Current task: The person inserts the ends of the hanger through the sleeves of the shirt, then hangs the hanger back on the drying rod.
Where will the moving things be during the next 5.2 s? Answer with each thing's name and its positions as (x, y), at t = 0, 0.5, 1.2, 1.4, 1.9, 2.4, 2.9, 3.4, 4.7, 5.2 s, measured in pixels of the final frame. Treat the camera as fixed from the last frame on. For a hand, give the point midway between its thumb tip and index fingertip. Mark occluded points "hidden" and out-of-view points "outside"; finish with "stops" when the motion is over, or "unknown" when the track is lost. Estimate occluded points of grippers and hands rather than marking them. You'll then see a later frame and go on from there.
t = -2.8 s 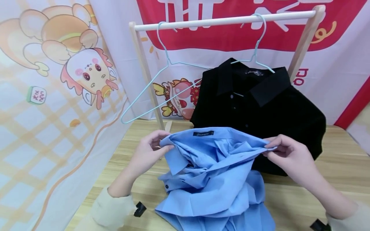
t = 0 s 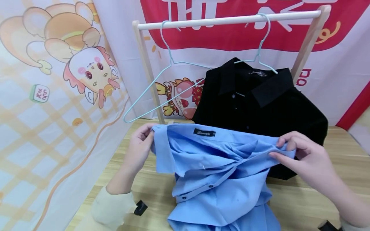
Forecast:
light blue button-up shirt: (220, 176) (227, 175) (219, 190) (219, 190) (220, 189) (218, 190) (217, 189) (221, 182) (220, 184) (221, 176)
left hand: (157, 129) (154, 127) (161, 145) (158, 148) (172, 149) (166, 150) (160, 146) (153, 152) (160, 138) (158, 138)
right hand: (277, 158) (288, 149) (255, 173) (256, 174) (246, 153) (233, 154) (235, 154) (262, 139) (248, 164) (261, 149)

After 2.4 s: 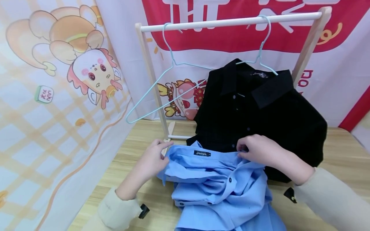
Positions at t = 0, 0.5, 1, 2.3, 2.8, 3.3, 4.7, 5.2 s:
light blue button-up shirt: (220, 191) (219, 190) (222, 182) (221, 185) (222, 177) (225, 185) (223, 190) (224, 190)
left hand: (168, 150) (162, 147) (155, 152) (162, 139) (160, 138) (162, 152) (165, 155) (166, 151)
right hand: (234, 155) (237, 155) (264, 139) (249, 164) (262, 149) (272, 158) (253, 165) (251, 166)

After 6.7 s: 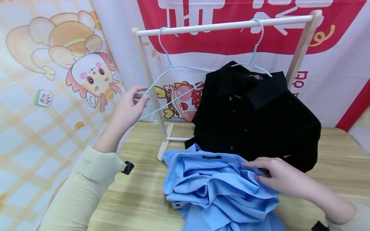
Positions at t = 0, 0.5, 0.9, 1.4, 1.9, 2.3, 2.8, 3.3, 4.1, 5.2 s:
light blue button-up shirt: (221, 192) (220, 192) (220, 191) (221, 192) (221, 191) (221, 192) (222, 189) (222, 189) (225, 186) (225, 185)
mint green wire hanger: (172, 85) (171, 85) (169, 76) (163, 85) (163, 98) (173, 108) (182, 114) (204, 134) (179, 145) (188, 154)
left hand: (146, 92) (141, 91) (138, 86) (127, 99) (122, 119) (137, 130) (150, 141) (170, 151) (143, 149) (144, 157)
right hand: (244, 172) (244, 173) (243, 172) (243, 170) (244, 169) (244, 169) (249, 154) (250, 152) (256, 146) (257, 143)

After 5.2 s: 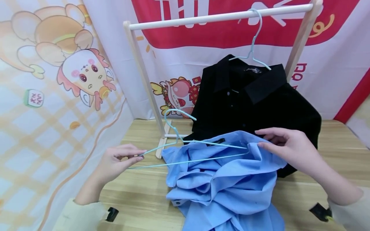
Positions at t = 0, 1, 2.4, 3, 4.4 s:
mint green wire hanger: (186, 152) (208, 157) (209, 155) (221, 157) (235, 154)
left hand: (142, 156) (167, 157) (169, 152) (179, 153) (166, 156)
right hand: (256, 139) (261, 145) (255, 138) (239, 149) (238, 146)

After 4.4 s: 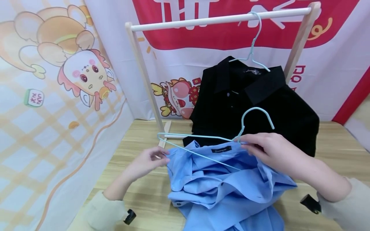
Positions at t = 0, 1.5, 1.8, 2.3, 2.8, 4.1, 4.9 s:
light blue button-up shirt: (227, 187) (218, 183) (218, 184) (220, 186) (219, 186) (224, 187) (227, 191)
mint green wire hanger: (234, 154) (238, 157) (238, 162) (237, 169) (234, 165) (231, 153) (226, 160)
left hand: (166, 156) (150, 128) (148, 129) (152, 130) (150, 129) (183, 175) (184, 149)
right hand: (237, 147) (244, 154) (243, 162) (229, 162) (229, 158) (224, 147) (221, 153)

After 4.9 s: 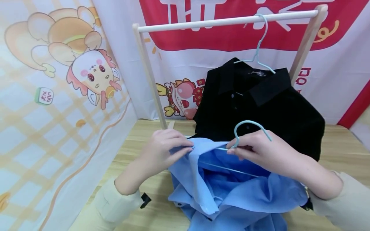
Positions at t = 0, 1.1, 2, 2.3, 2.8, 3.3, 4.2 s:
light blue button-up shirt: (231, 191) (229, 192) (200, 171) (184, 162) (169, 139) (162, 133) (168, 133)
mint green wire hanger: (230, 160) (221, 152) (180, 121) (163, 109) (140, 83) (150, 76) (160, 76)
left hand: (189, 148) (179, 134) (137, 106) (117, 96) (92, 79) (107, 66) (124, 66)
right hand: (225, 153) (228, 143) (245, 126) (242, 123) (239, 127) (235, 130) (279, 129)

